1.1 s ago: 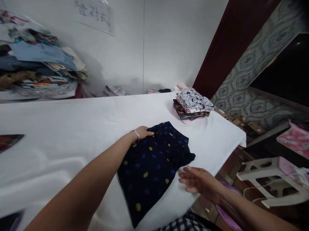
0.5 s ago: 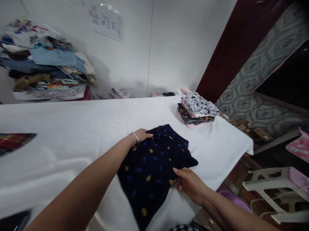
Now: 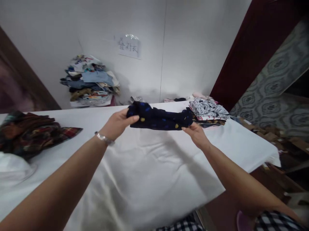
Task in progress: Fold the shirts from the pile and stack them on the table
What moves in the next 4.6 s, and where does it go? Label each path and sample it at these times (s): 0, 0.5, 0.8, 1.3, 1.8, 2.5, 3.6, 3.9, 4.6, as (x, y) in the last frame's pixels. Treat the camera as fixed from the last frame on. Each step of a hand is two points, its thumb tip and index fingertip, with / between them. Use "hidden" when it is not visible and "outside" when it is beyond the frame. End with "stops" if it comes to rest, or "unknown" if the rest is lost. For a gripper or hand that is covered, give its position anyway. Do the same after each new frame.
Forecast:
navy shirt with blue and yellow dots: (160, 118) (155, 156) (154, 155) (154, 155) (156, 155) (154, 154) (152, 155) (151, 155) hidden
left hand: (140, 118)/(140, 115) (137, 174)/(134, 175) (133, 155)/(127, 153) (132, 149)/(122, 146) (159, 139)/(157, 135) (155, 131)/(154, 130) (151, 156)/(146, 147) (144, 153)/(137, 145) unknown
right hand: (182, 129)/(180, 122) (182, 160)/(177, 153) (174, 146)/(173, 141) (169, 143)/(168, 138) (171, 144)/(170, 137) (168, 144)/(165, 138) (156, 152)/(156, 141) (157, 151)/(158, 141) (176, 177)/(171, 176)

